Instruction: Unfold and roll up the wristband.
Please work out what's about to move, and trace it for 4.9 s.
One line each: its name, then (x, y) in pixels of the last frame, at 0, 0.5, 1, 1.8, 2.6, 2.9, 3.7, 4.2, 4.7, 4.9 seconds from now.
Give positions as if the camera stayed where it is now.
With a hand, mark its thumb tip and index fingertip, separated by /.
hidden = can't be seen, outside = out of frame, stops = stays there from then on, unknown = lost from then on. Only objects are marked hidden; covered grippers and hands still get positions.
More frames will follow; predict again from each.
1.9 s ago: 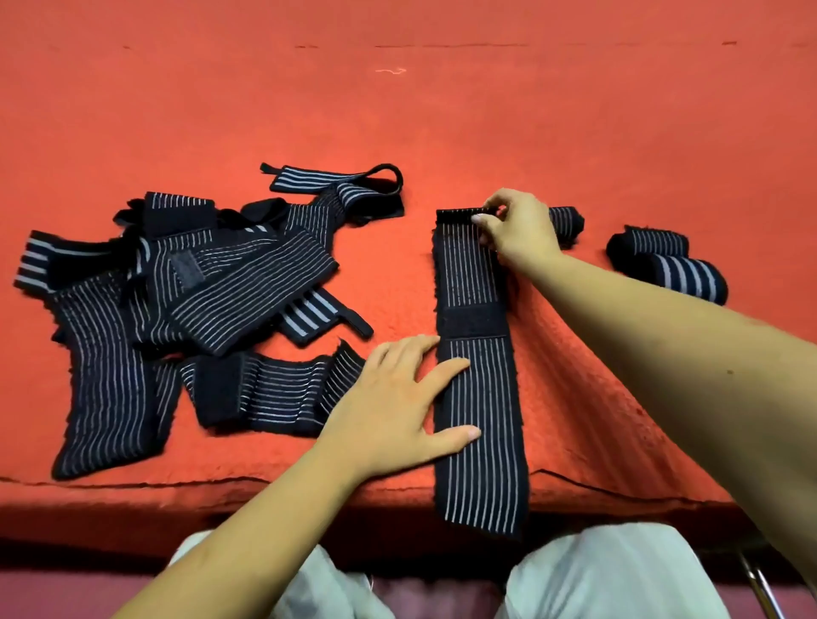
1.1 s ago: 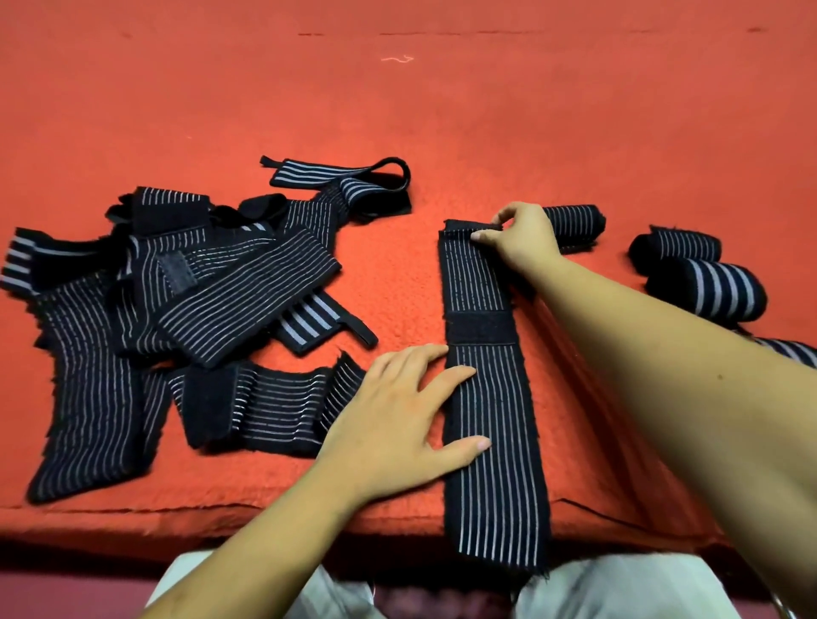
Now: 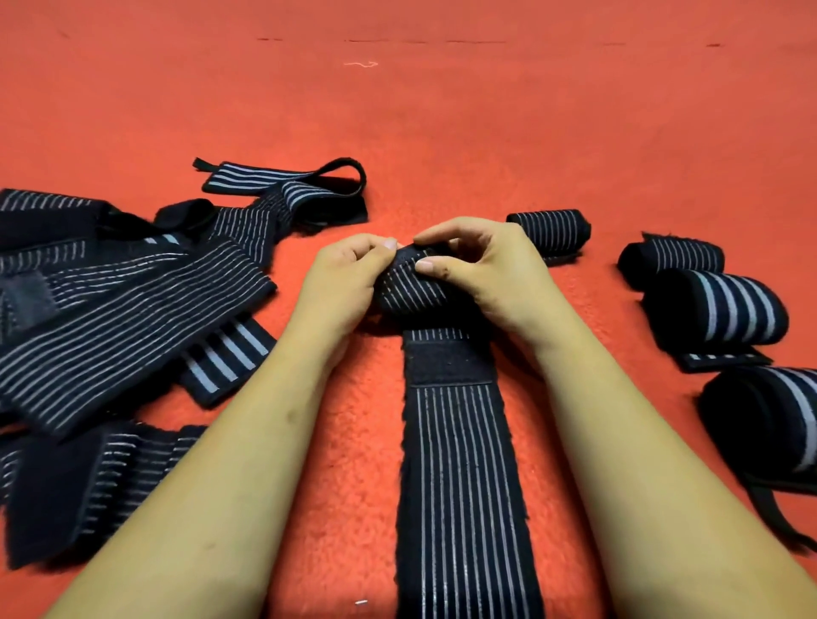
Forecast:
black thin-striped wristband: (453, 402) (452, 391) (452, 386) (453, 381) (445, 381) (442, 383) (422, 377) (422, 369) (414, 350) (415, 337)
left hand: (396, 241)/(408, 258) (381, 238)/(393, 245) (405, 239)/(418, 245) (404, 242)/(415, 226) (406, 235)/(414, 213) (396, 216)/(406, 253) (411, 243)/(411, 236) (408, 236)/(407, 236) (405, 232)/(403, 225) (402, 208)/(415, 230)
right hand: (422, 267)/(419, 248) (441, 239)/(446, 232) (436, 243)/(432, 229) (439, 230)/(436, 213) (428, 236)/(424, 220) (420, 254)/(417, 233) (417, 231)/(409, 252) (415, 226)/(414, 252) (413, 236)/(411, 233) (416, 246)/(417, 227)

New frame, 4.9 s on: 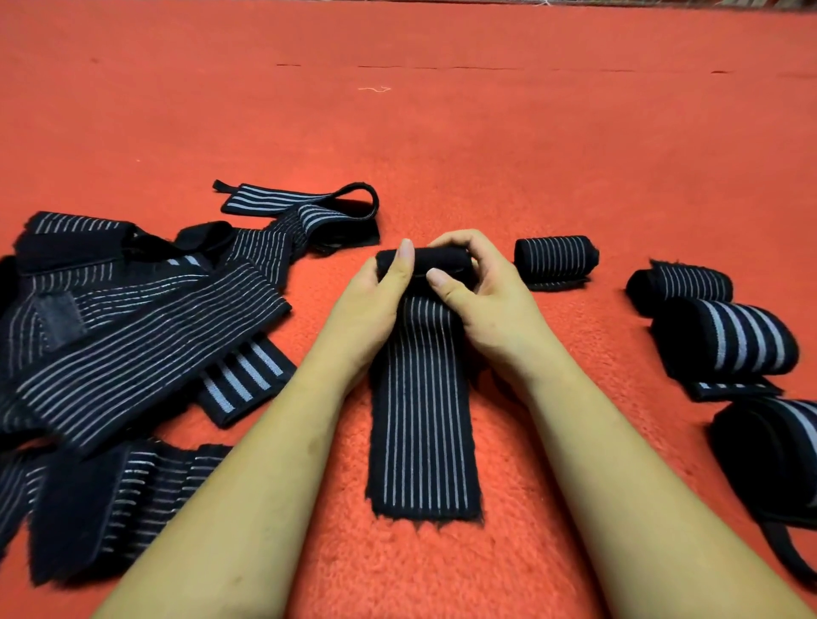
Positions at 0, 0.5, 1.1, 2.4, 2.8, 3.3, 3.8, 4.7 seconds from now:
black thin-striped wristband: (425, 364) (428, 350) (422, 319) (422, 278) (461, 301) (586, 294) (612, 305) (612, 305)
black thin-striped wristband: (120, 504) (120, 504) (120, 504) (120, 504) (120, 504) (120, 504) (120, 504) (275, 502)
left hand: (414, 237)/(426, 257) (415, 239)/(423, 265) (412, 247)/(418, 254) (411, 253)/(416, 262) (454, 307)/(453, 279) (552, 299)/(555, 273) (362, 330)/(366, 329) (248, 481)/(249, 478)
right hand: (427, 274)/(428, 255) (423, 270)/(432, 262) (426, 255)/(425, 254) (430, 257)/(430, 257) (468, 294)/(473, 279) (595, 297)/(607, 264) (500, 352)/(492, 337) (407, 302)/(443, 315)

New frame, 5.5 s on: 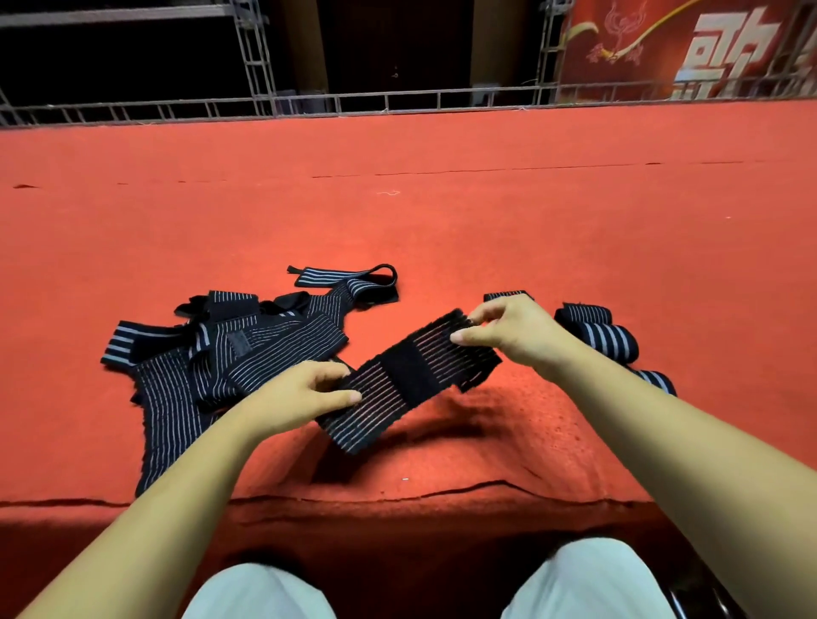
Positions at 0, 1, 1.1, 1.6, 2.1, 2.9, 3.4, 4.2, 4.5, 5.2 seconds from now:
black thin-striped wristband: (408, 374) (414, 373) (407, 380) (418, 380) (430, 412) (447, 413) (449, 426) stops
black thin-striped wristband: (286, 354) (286, 354) (286, 354) (286, 354) (286, 354) (286, 354) (286, 354) (310, 340) (309, 332) (412, 340)
left hand: (368, 395)/(363, 398) (395, 353)/(400, 356) (396, 354)/(404, 354) (402, 372)/(405, 376) (424, 419)/(430, 414) (435, 441)/(424, 412) (331, 379)/(328, 369) (296, 319)/(305, 320) (301, 295)/(307, 301) (407, 379)/(416, 368)
right hand: (451, 338)/(467, 337) (416, 351)/(422, 326) (407, 367)/(406, 339) (455, 319)/(451, 322) (480, 260)/(474, 260) (447, 301)/(444, 300) (390, 348)/(387, 337) (326, 326)/(319, 327) (337, 323)/(335, 320) (423, 248)/(435, 251)

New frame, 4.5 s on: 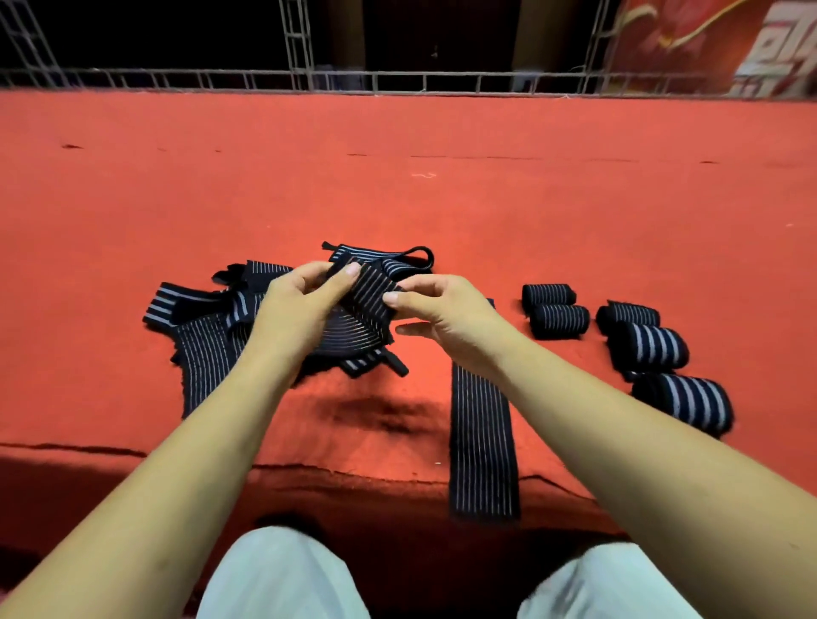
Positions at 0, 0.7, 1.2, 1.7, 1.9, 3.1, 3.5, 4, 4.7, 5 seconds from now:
black thin-striped wristband: (357, 306) (466, 324) (409, 350) (426, 366) (427, 368) (474, 347) (489, 371) (489, 389) (484, 401) (482, 408)
left hand: (354, 268)/(358, 275) (457, 363)/(466, 352) (372, 319)/(372, 320) (394, 345)/(383, 304) (413, 348)/(420, 324) (450, 395)/(455, 387) (469, 443)/(468, 441) (474, 462)/(444, 413) (459, 341)/(453, 334) (457, 308)/(443, 299)
right hand: (387, 300)/(385, 296) (486, 227)/(502, 231) (428, 355)/(458, 351) (430, 331)/(440, 333) (437, 311)/(434, 307) (532, 251)/(534, 247) (518, 254)/(519, 251) (514, 274)/(516, 275) (485, 293)/(488, 298) (489, 299)/(490, 314)

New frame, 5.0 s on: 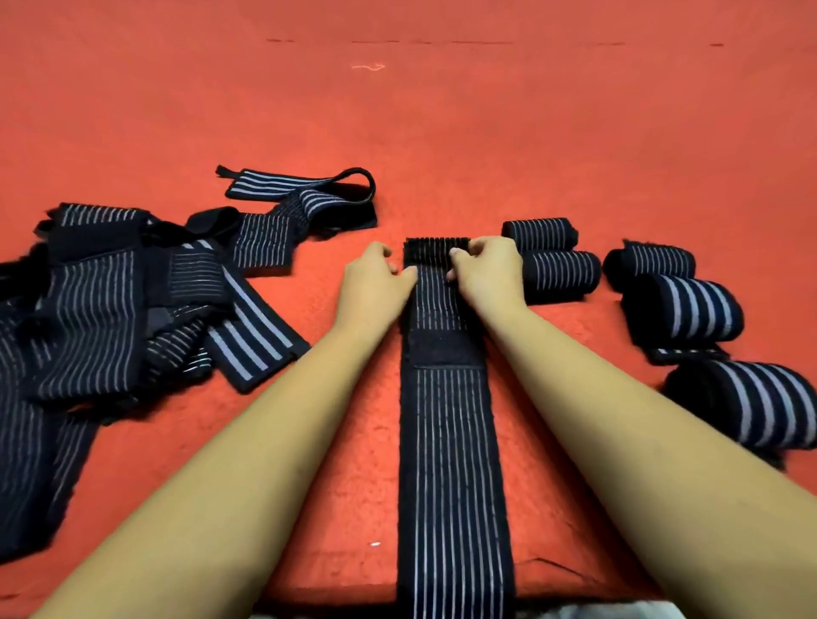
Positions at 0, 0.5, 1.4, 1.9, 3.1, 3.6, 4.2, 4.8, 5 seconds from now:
black thin-striped wristband: hidden hidden (445, 380) (444, 377) (437, 367) (432, 363) (427, 334) (419, 309) (419, 303)
black thin-striped wristband: (449, 408) (450, 396) (448, 375) (448, 372) (439, 370) (434, 365) (428, 336) (420, 310) (420, 304)
left hand: (410, 264)/(390, 250) (415, 269)/(399, 231) (410, 221)/(415, 219) (410, 229)/(414, 215) (415, 239)/(418, 230) (413, 240)/(416, 230) (407, 212)/(411, 235) (408, 212)/(413, 234) (415, 236)/(415, 227)
right hand: (457, 248)/(458, 271) (455, 245)/(457, 271) (440, 218)/(438, 211) (438, 233)/(437, 213) (428, 234)/(426, 235) (430, 232)/(425, 233) (430, 235)/(428, 224) (424, 235)/(419, 225) (427, 230)/(420, 229)

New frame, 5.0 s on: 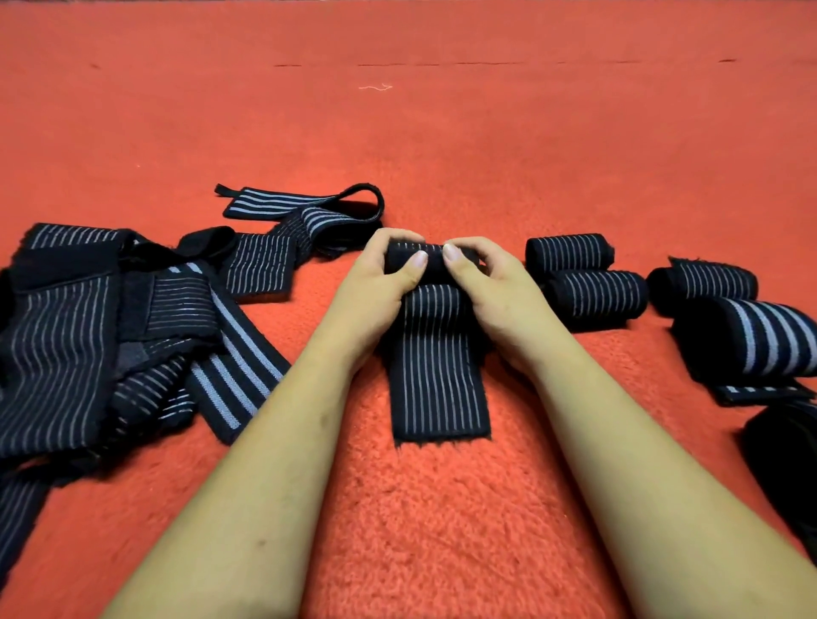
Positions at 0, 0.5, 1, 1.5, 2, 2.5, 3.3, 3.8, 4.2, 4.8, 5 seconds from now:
black thin-striped wristband: (435, 332) (437, 312) (432, 295) (436, 275) (438, 265) (560, 313) (648, 342) stops
black thin-striped wristband: (435, 332) (437, 312) (432, 295) (436, 275) (438, 265) (560, 313) (648, 342) stops
black wristband with wide grey stripes: (234, 370) (234, 370) (234, 370) (234, 370) (234, 370) (234, 370) (234, 370) (231, 365) (224, 289) (327, 418) (352, 429)
left hand: (431, 255)/(430, 246) (433, 253)/(434, 246) (427, 249)/(425, 244) (422, 246)/(428, 251) (438, 269)/(442, 238) (542, 324)/(536, 288) (352, 310)/(368, 306) (190, 396)/(200, 370) (157, 264)/(197, 325) (302, 350)/(316, 351) (256, 348)/(267, 342)
right hand: (444, 249)/(435, 248) (442, 242)/(434, 253) (440, 248)/(442, 237) (446, 252)/(445, 244) (456, 238)/(462, 248) (560, 311)/(587, 288) (517, 312)/(507, 305) (255, 392)/(305, 366) (316, 282)/(268, 262) (353, 421)/(357, 428) (451, 509)/(446, 475)

